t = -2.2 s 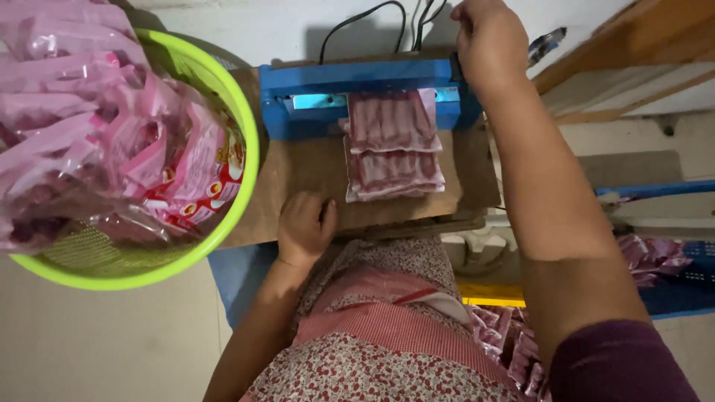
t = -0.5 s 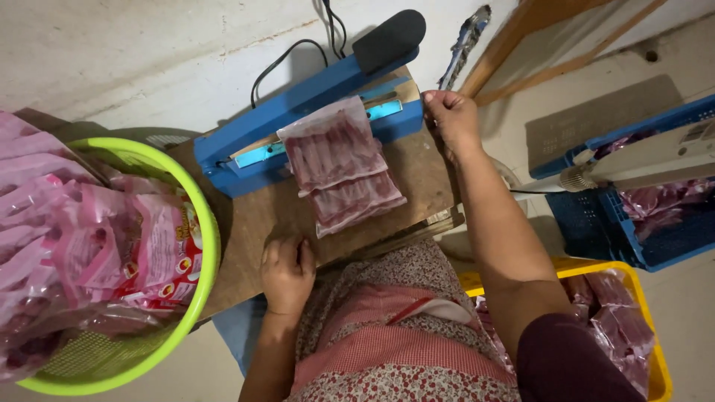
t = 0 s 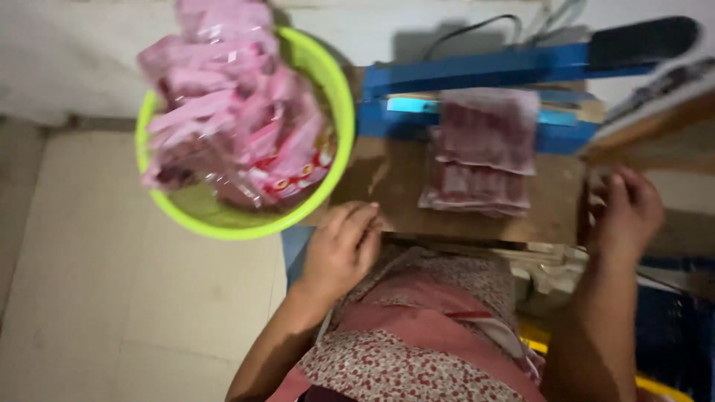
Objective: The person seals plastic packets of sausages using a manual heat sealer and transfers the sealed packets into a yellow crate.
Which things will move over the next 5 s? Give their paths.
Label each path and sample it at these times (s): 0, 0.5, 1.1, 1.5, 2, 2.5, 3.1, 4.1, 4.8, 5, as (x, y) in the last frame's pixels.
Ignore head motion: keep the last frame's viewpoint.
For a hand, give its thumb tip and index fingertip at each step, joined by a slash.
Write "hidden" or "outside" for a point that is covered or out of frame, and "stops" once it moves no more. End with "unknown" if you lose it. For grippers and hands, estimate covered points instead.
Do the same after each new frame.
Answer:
blue heat sealer with black-handled lever: (525, 65) (525, 65) (525, 65) (525, 65) (525, 65) (525, 65) (525, 65) (525, 65) (487, 86) (484, 90)
pink sausage packet: (487, 130) (487, 130) (486, 122) (482, 119) (377, 164) (377, 159) stops
pink sausage packet: hidden (303, 138) (303, 138) (309, 135) (303, 133) (427, 156) (475, 194) (486, 122) (479, 127) (479, 127)
left hand: (372, 227)/(371, 204) (282, 177)/(272, 176) (285, 159)/(270, 163) (290, 165)/(282, 169) (290, 147)/(287, 151) (382, 157)/(356, 129) (442, 165)/(440, 162) (447, 110)/(442, 106) (424, 158)/(424, 151) (428, 166)/(430, 158)
right hand: (616, 177)/(621, 169) (576, 201)/(582, 194) (529, 124)/(539, 147) (483, 129)/(514, 110) (376, 193)/(385, 135) (424, 176)/(435, 154) (524, 179)/(515, 176) (599, 89)/(603, 91) (589, 48)/(583, 21) (592, 63)/(573, 32)

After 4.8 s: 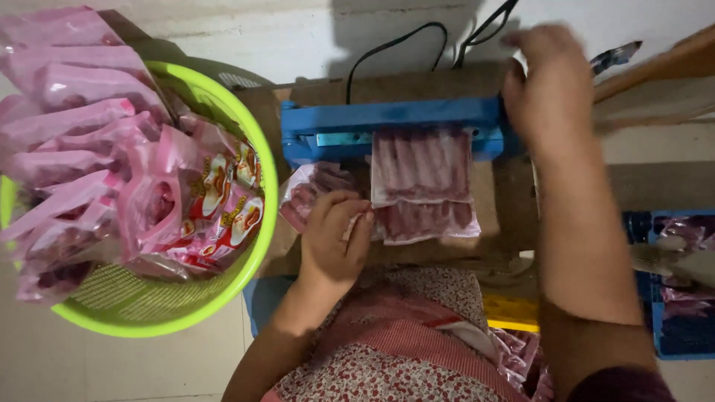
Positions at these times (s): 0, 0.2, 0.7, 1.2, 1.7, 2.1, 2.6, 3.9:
blue heat sealer with black-handled lever: (422, 114) (420, 116) (417, 107) (430, 108) (445, 87) stops
pink sausage packet: (420, 165) (420, 165) (420, 165) (420, 165) (420, 165) (420, 157) (386, 187) (321, 192)
pink sausage packet: hidden hidden hidden hidden (191, 181) (192, 180) (206, 197) (428, 235)
left hand: (366, 213)/(366, 203) (373, 219)/(373, 208) (353, 262)/(351, 245) (211, 278)/(184, 262) (176, 209)/(139, 211) (170, 207)/(153, 212) (162, 203)/(157, 206) (395, 218)/(392, 213)
right hand: (522, 63)/(513, 35) (526, 77)/(504, 45) (529, 80)/(510, 45) (553, 68)/(565, 51) (488, 123)/(494, 128) (447, 144)/(461, 147) (385, 188)/(422, 157) (470, 213)/(460, 206)

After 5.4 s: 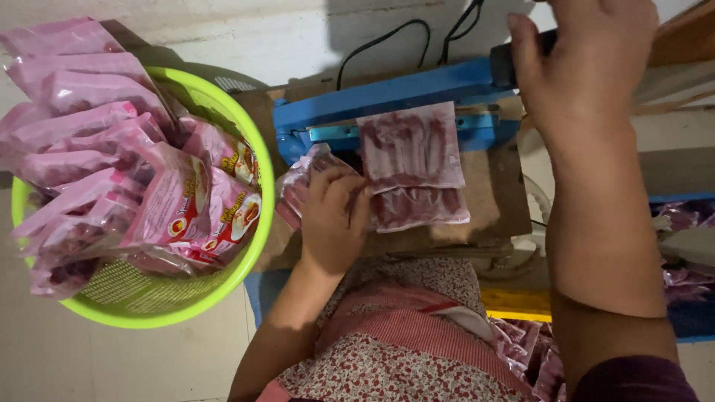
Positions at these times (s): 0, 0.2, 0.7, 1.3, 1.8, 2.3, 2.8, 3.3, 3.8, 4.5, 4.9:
blue heat sealer with black-handled lever: (425, 87) (412, 96) (402, 103) (408, 103) (413, 106) (423, 88) stops
pink sausage packet: (410, 147) (410, 147) (410, 147) (410, 147) (410, 147) (407, 140) (385, 179) (303, 215) (304, 207) (304, 196) (304, 196)
pink sausage packet: (171, 201) (171, 201) (171, 201) (171, 201) (171, 201) (163, 193) (180, 193) (192, 173) (366, 197) (410, 201) (422, 215)
left hand: (365, 188)/(359, 180) (359, 189)/(356, 180) (361, 204)/(355, 190) (348, 285)/(346, 267) (148, 231)/(97, 230) (148, 212)/(100, 214) (153, 201)/(139, 213) (222, 197)/(213, 210) (305, 199)/(261, 155) (368, 211)/(359, 190) (379, 186)/(383, 185)
right hand: (520, 8)/outside (496, 39)/(508, 18) (512, 64)/(486, 28) (516, 61)/(522, 46) (524, 82)/(553, 54) (434, 127)/(460, 106) (387, 176)/(425, 127) (296, 266)/(287, 177) (355, 227)/(353, 198) (456, 190)/(434, 191) (476, 189)/(465, 177)

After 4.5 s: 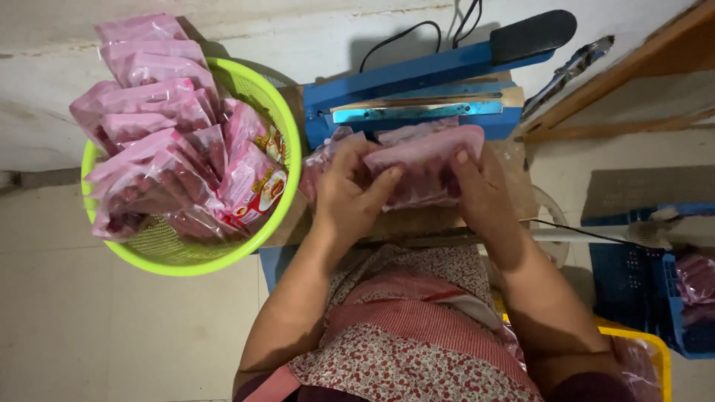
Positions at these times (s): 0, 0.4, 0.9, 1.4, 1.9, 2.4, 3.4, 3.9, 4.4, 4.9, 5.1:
blue heat sealer with black-handled lever: (436, 68) (436, 68) (436, 68) (436, 68) (434, 71) (417, 93) (427, 80) (435, 65) stops
pink sausage packet: (425, 168) (435, 185) (424, 134) (428, 123) (423, 126) (423, 126) (423, 126) (421, 122) (415, 132) (331, 177) (327, 178)
left hand: (388, 166)/(380, 151) (397, 152)/(401, 153) (401, 129)/(383, 116) (388, 124)/(383, 126) (379, 153)/(376, 146) (382, 159)/(380, 153) (377, 243)/(375, 241) (373, 246)/(369, 242) (346, 250)/(343, 243) (144, 210)/(88, 209) (140, 198)/(101, 195)
right hand: (465, 150)/(446, 156) (484, 153)/(474, 145) (459, 95)/(459, 95) (549, 64)/(551, 53) (506, 25)/outside (515, 62)/(488, 41) (526, 77)/(550, 49) (453, 120)/(474, 101) (440, 129)/(472, 94) (358, 177)/(351, 152) (346, 187)/(339, 164)

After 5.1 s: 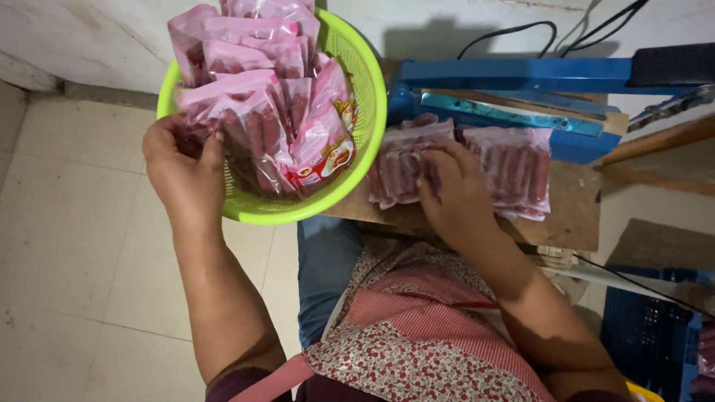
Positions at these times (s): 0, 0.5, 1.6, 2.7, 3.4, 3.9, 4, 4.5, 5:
blue heat sealer with black-handled lever: (559, 73) (559, 73) (559, 73) (559, 73) (559, 73) (520, 88) (518, 91) (513, 91) (538, 85)
pink sausage packet: (229, 114) (255, 128) (493, 200) (521, 131) stops
left hand: (216, 136)/(183, 124) (235, 138)/(223, 154) (457, 184)/(448, 180) (498, 128)/(486, 105) (495, 162)/(491, 144) (484, 185)/(486, 167) (489, 186)/(491, 170) (472, 222)/(476, 208) (296, 175)/(285, 162)
right hand: (423, 177)/(426, 152) (395, 203)/(402, 166) (560, 178)/(535, 174) (565, 103)/(568, 111) outside (642, 80)/(632, 48) (640, 86)/(627, 47) (651, 79)/(637, 46) (659, 81)/(688, 70)

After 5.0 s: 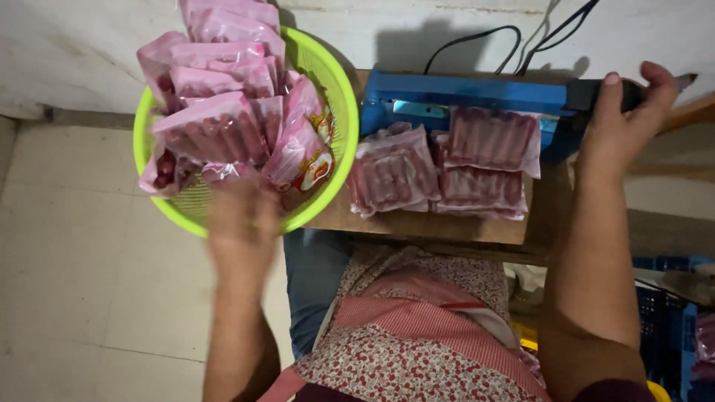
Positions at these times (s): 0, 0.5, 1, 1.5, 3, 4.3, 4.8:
blue heat sealer with black-handled lever: (500, 93) (517, 87) (517, 87) (517, 87) (517, 87) (512, 89) (478, 109)
pink sausage packet: (493, 141) (495, 139) (490, 149) (398, 180) (404, 138) stops
pink sausage packet: (212, 131) (216, 133) (227, 142) (292, 149) (482, 166) (502, 128) (502, 128)
left hand: (268, 197)/(256, 186) (174, 143)/(161, 134) (177, 136)/(166, 134) (239, 135)/(229, 142) (455, 134)/(443, 125) (445, 166)/(440, 145) (452, 177)/(449, 158)
right hand: (617, 80)/(643, 69) (532, 140)/(548, 134) (510, 151)/(548, 124) (405, 176)/(427, 135) (535, 132)/(523, 135) (610, 43)/(638, 13) (597, 86)/(579, 50)

